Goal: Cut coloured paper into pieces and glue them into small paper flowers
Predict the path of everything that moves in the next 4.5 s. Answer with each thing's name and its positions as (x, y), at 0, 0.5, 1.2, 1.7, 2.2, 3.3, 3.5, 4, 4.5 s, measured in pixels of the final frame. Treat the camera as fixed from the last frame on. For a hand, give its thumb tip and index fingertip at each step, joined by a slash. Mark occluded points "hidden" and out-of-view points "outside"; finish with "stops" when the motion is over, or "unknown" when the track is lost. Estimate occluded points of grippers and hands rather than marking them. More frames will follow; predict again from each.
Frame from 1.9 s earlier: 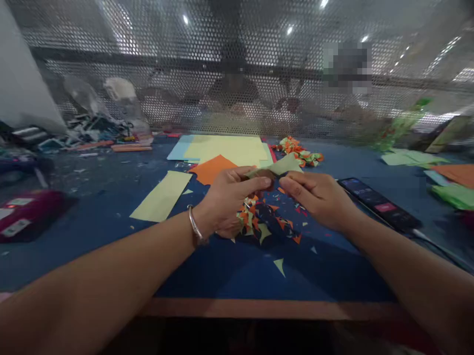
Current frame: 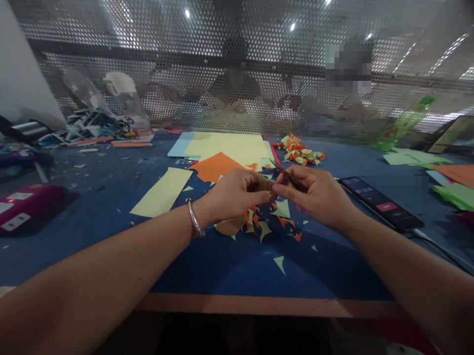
small dark scissors: (289, 177) (287, 179) (293, 171) (280, 174) stops
brown cardboard disc: (264, 185) (264, 187) (269, 175) (264, 171) (268, 173) stops
light green paper piece: (267, 181) (266, 183) (269, 170) (265, 161) (267, 163) (268, 166) stops
left hand: (279, 197)/(275, 201) (280, 201)/(270, 204) (277, 178)/(269, 181) (268, 171)/(262, 174) (273, 173)/(268, 174) (272, 173)/(268, 176) (273, 174)/(269, 176) (273, 175)/(264, 178) (274, 178)/(265, 180)
right hand: (271, 188)/(279, 191) (272, 189)/(280, 196) (279, 176)/(285, 187) (283, 173)/(282, 192) (284, 174)/(286, 194) (284, 175)/(293, 195) stops

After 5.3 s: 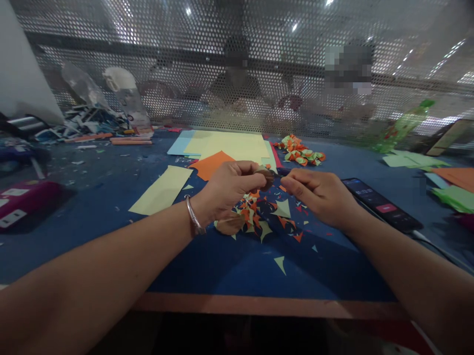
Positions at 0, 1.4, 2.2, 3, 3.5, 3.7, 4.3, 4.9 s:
light green paper piece: (267, 171) (273, 168) (277, 169) (277, 169) (277, 169) (277, 169) (275, 171) (268, 172)
left hand: (269, 183)/(267, 184) (277, 173)/(273, 175) (279, 176)/(274, 181) (279, 176)/(272, 180) (279, 176)/(273, 180) (278, 176)/(272, 180) (277, 179)/(273, 183) (274, 183)/(269, 183)
right hand: (282, 181)/(301, 198) (282, 176)/(284, 191) (286, 176)/(293, 197) (287, 174)/(295, 198) (287, 174)/(297, 198) (287, 174)/(296, 198) (286, 176)/(299, 198) (286, 173)/(298, 194)

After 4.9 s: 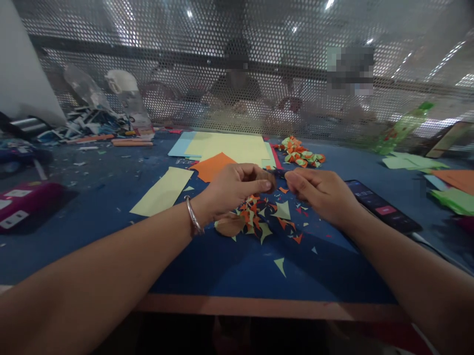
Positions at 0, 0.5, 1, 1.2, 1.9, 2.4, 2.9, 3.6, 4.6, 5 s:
small dark scissors: (282, 176) (287, 194) (286, 196) (287, 198) (288, 196) (289, 196) (288, 200) (276, 204) hidden hidden
brown cardboard disc: (230, 226) (230, 226) (230, 226) (228, 221) (229, 218) (229, 222) (205, 187) hidden (191, 185) (191, 185)
light green paper piece: (268, 175) hidden hidden hidden hidden hidden (227, 216) (228, 217) (245, 200) (249, 202)
left hand: (274, 185)/(269, 185) (252, 191)/(242, 191) (232, 198)/(222, 193) (229, 212)/(226, 205) (229, 231)/(233, 210) (230, 234)/(228, 213) (205, 183)/(210, 174) (227, 209)/(226, 204) (246, 189)/(245, 191) (255, 193)/(258, 188)
right hand: (286, 175)/(298, 196) (272, 195)/(290, 204) (273, 199)/(290, 206) (273, 199)/(291, 206) (273, 199)/(292, 206) (275, 198)/(294, 205) (279, 200)/(292, 204) (278, 206)/(290, 205) (266, 206)/(261, 203) (268, 209)/(259, 208)

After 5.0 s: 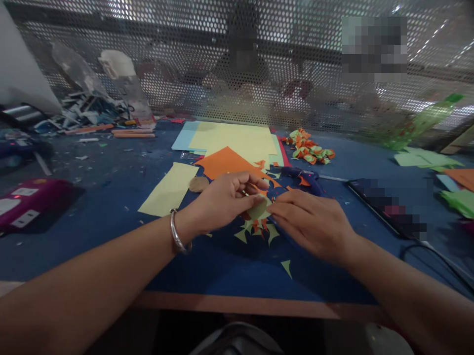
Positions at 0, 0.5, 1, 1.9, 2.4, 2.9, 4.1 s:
light green paper piece: (258, 207) (265, 202) (267, 204) (269, 199) (267, 205) (267, 208) (268, 210)
left hand: (265, 198)/(268, 192) (277, 209)/(271, 188) (270, 206)/(269, 191) (270, 203)/(267, 190) (270, 214)/(274, 196) (272, 215)/(263, 215) (265, 220)/(263, 218)
right hand: (278, 215)/(269, 213) (279, 208)/(279, 215) (276, 207)/(279, 215) (274, 206)/(279, 211) (272, 212)/(279, 218) (271, 215)/(278, 221) (277, 216)/(276, 222)

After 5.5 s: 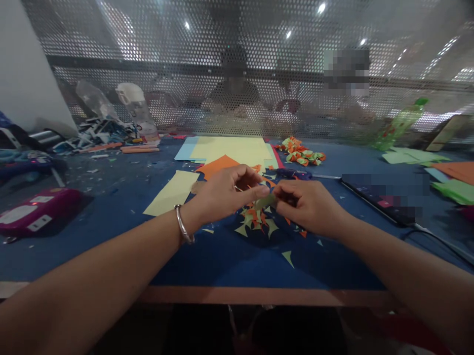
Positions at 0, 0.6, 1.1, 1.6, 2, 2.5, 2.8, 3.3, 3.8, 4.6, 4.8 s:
light green paper piece: (267, 200) (259, 192) (261, 196) (264, 199) (264, 202) stops
left hand: (267, 192)/(260, 188) (262, 189)/(254, 189) (268, 199)/(266, 198) (260, 205)/(266, 209) (260, 208)/(266, 213) (268, 216)/(268, 215) (270, 213)/(269, 213) (271, 214)/(270, 219) (264, 219)/(264, 220) (271, 214)/(261, 219) (268, 215)/(263, 218)
right hand: (277, 203)/(280, 208) (276, 201)/(270, 199) (271, 200)/(268, 204) (270, 199)/(272, 201) (270, 203)/(270, 202) (270, 202)/(272, 202) (269, 202)/(268, 196) (267, 205)/(271, 204) (266, 206)/(271, 211) (271, 192)/(275, 210) (267, 201)/(269, 207)

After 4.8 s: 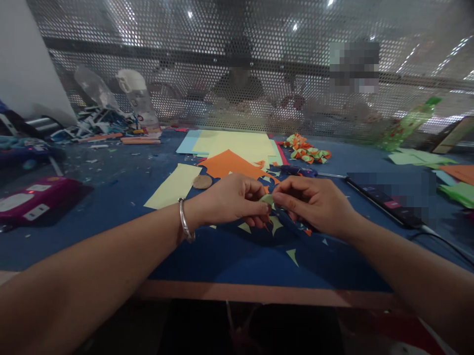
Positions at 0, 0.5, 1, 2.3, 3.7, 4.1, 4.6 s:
light green paper piece: (267, 200) (269, 198) (268, 198) (269, 198) (260, 212) (259, 232) (259, 232)
light green paper circle: hidden hidden hidden hidden hidden (230, 203) (238, 191)
left hand: (273, 212)/(268, 214) (276, 201)/(272, 210) (271, 206)/(271, 209) (276, 209)/(273, 213) (234, 203)/(231, 197) (232, 205)/(231, 198) (241, 188)/(239, 186)
right hand: (273, 197)/(274, 203) (273, 197)/(275, 203) (272, 195)/(275, 203) (273, 196)/(276, 200) (266, 211)/(274, 218) (267, 228)/(273, 234) (265, 233)/(274, 238)

